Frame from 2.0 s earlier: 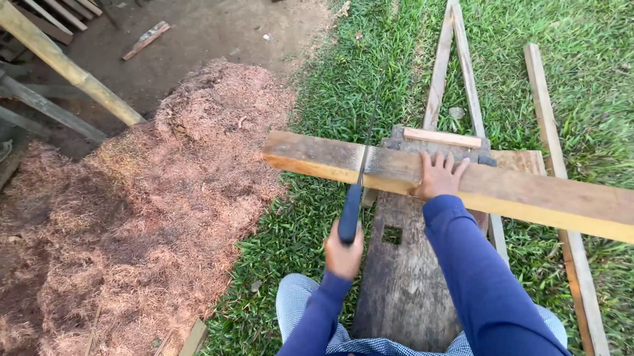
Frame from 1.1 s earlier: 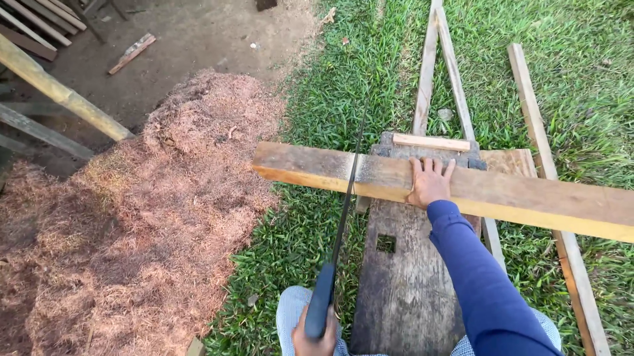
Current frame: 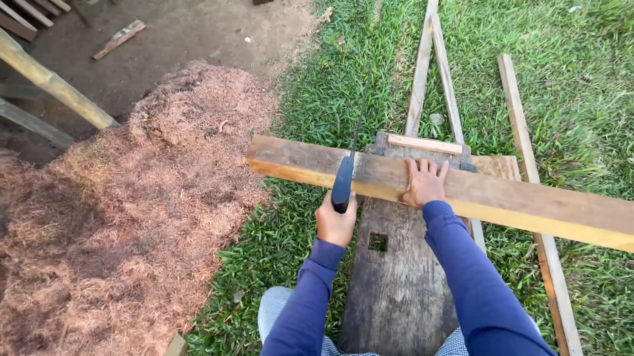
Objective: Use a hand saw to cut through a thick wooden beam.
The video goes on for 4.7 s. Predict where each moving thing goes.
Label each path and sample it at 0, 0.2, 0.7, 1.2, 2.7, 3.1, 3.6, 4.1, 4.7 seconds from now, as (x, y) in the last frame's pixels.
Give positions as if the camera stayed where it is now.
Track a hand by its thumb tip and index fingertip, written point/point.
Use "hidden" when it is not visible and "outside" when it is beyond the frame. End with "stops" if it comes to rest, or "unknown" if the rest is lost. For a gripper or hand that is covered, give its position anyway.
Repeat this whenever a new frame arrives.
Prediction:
hand saw with dark blue handle: (349, 161) (337, 212) (344, 167) (330, 261) (339, 204) (331, 247) (349, 171) (340, 191) (326, 253)
left hand: (354, 197)/(345, 198) (338, 256)/(331, 253) (346, 198)/(339, 201) (332, 308)/(322, 299) (342, 241)/(336, 242) (333, 293)/(325, 286) (349, 207)/(340, 205) (341, 226)/(335, 227) (326, 302)/(320, 295)

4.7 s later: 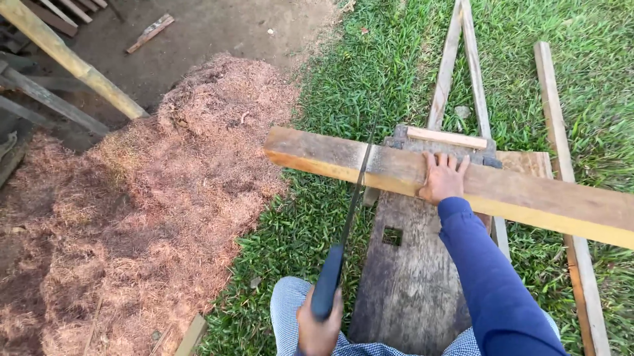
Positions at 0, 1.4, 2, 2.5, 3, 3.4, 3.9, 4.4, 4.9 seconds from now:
hand saw with dark blue handle: (341, 244) (368, 166) (354, 158) (357, 156) (358, 158) (359, 156) (359, 152) (355, 153) (367, 169)
left hand: (340, 293)/(333, 285) (371, 203)/(360, 204) (351, 193)/(349, 193) (353, 192)/(350, 191) (360, 194)/(353, 198) (360, 193)/(355, 196) (356, 190)/(352, 186) (351, 190)/(346, 186) (371, 203)/(361, 205)
right hand: (419, 193)/(426, 151) (498, 316)/(519, 284) unknown

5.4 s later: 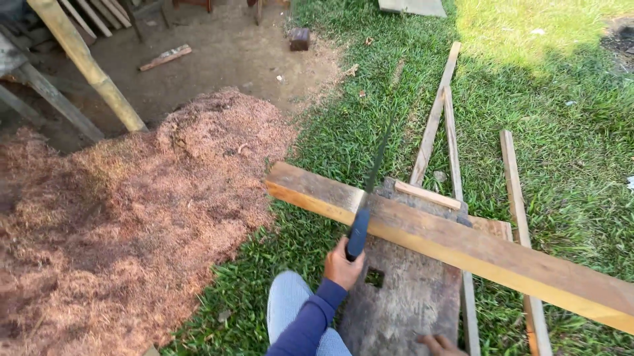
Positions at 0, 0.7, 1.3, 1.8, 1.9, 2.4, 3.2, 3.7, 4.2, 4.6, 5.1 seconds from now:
hand saw with dark blue handle: (364, 210) (367, 204) (373, 205) (334, 281) (343, 275) (360, 238) (351, 255) (384, 194) (336, 285) (360, 239) (378, 211)
left hand: (363, 251)/(354, 246) (370, 253)/(363, 248) (372, 238)/(361, 241) (323, 333)/(315, 319) (334, 325)/(326, 309) (355, 278)/(352, 280) (341, 301)/(339, 303) (382, 223)/(375, 227) (324, 339)/(316, 324) (355, 279)/(351, 283) (375, 241)/(371, 243)
right hand: (428, 351)/(416, 339) (430, 254)/(452, 215) (430, 249)/(452, 215) (422, 245)/(443, 207) (422, 244)/(438, 205) (428, 242)/(438, 206) (431, 242)/(439, 208) (435, 239)/(439, 207) (430, 240)/(438, 208) stops

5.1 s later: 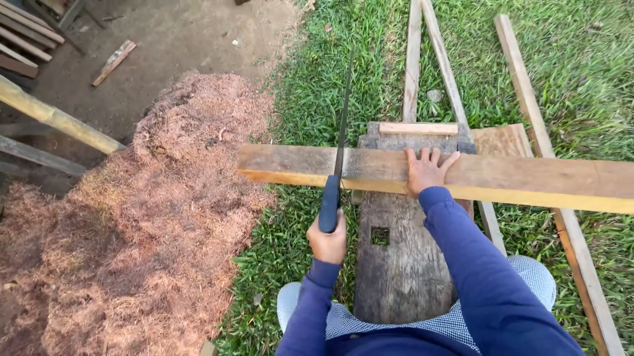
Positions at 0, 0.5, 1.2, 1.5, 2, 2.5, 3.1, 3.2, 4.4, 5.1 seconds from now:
hand saw with dark blue handle: (336, 178) (321, 265) (326, 256) (338, 156) (328, 222) (322, 267) (327, 223) (324, 255) (333, 147) (331, 147)
left hand: (341, 211)/(339, 213) (324, 320)/(312, 306) (328, 308)/(315, 294) (339, 191)/(338, 199) (331, 265)/(330, 266) (327, 299)/(320, 292) (330, 271)/(326, 269) (326, 309)/(315, 299) (335, 180)/(334, 187) (337, 178)/(331, 184)

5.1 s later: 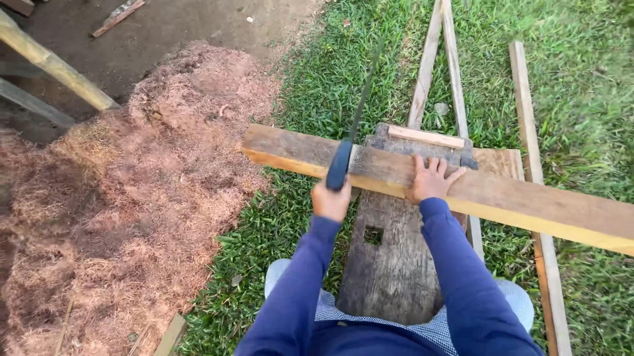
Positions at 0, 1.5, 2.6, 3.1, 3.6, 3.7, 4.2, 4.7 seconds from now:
hand saw with dark blue handle: (348, 144) (333, 210) (345, 164) (329, 202) (321, 247) (320, 239) (331, 214) (349, 156)
left hand: (348, 176)/(341, 181) (330, 253)/(324, 251) (347, 196)/(343, 197) (324, 245)/(320, 249) (319, 289)/(314, 282) (316, 292)/(309, 285) (329, 258)/(324, 254) (348, 190)/(343, 195)
right hand: (406, 196)/(415, 157) (413, 193)/(419, 156) (382, 194)/(398, 147) (385, 191)/(402, 147) stops

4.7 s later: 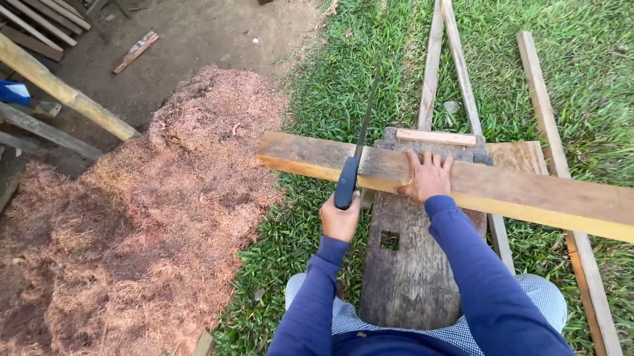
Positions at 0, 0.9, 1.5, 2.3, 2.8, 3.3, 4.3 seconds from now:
hand saw with dark blue handle: (355, 160) (347, 217) (363, 156) (362, 151) (339, 225) (357, 138) (335, 239)
left hand: (356, 194)/(351, 200) (349, 259)/(344, 261) (359, 187)/(357, 194) (360, 186)/(355, 190) (338, 267)/(333, 262) (343, 158)/(350, 166) (329, 280)/(332, 270)

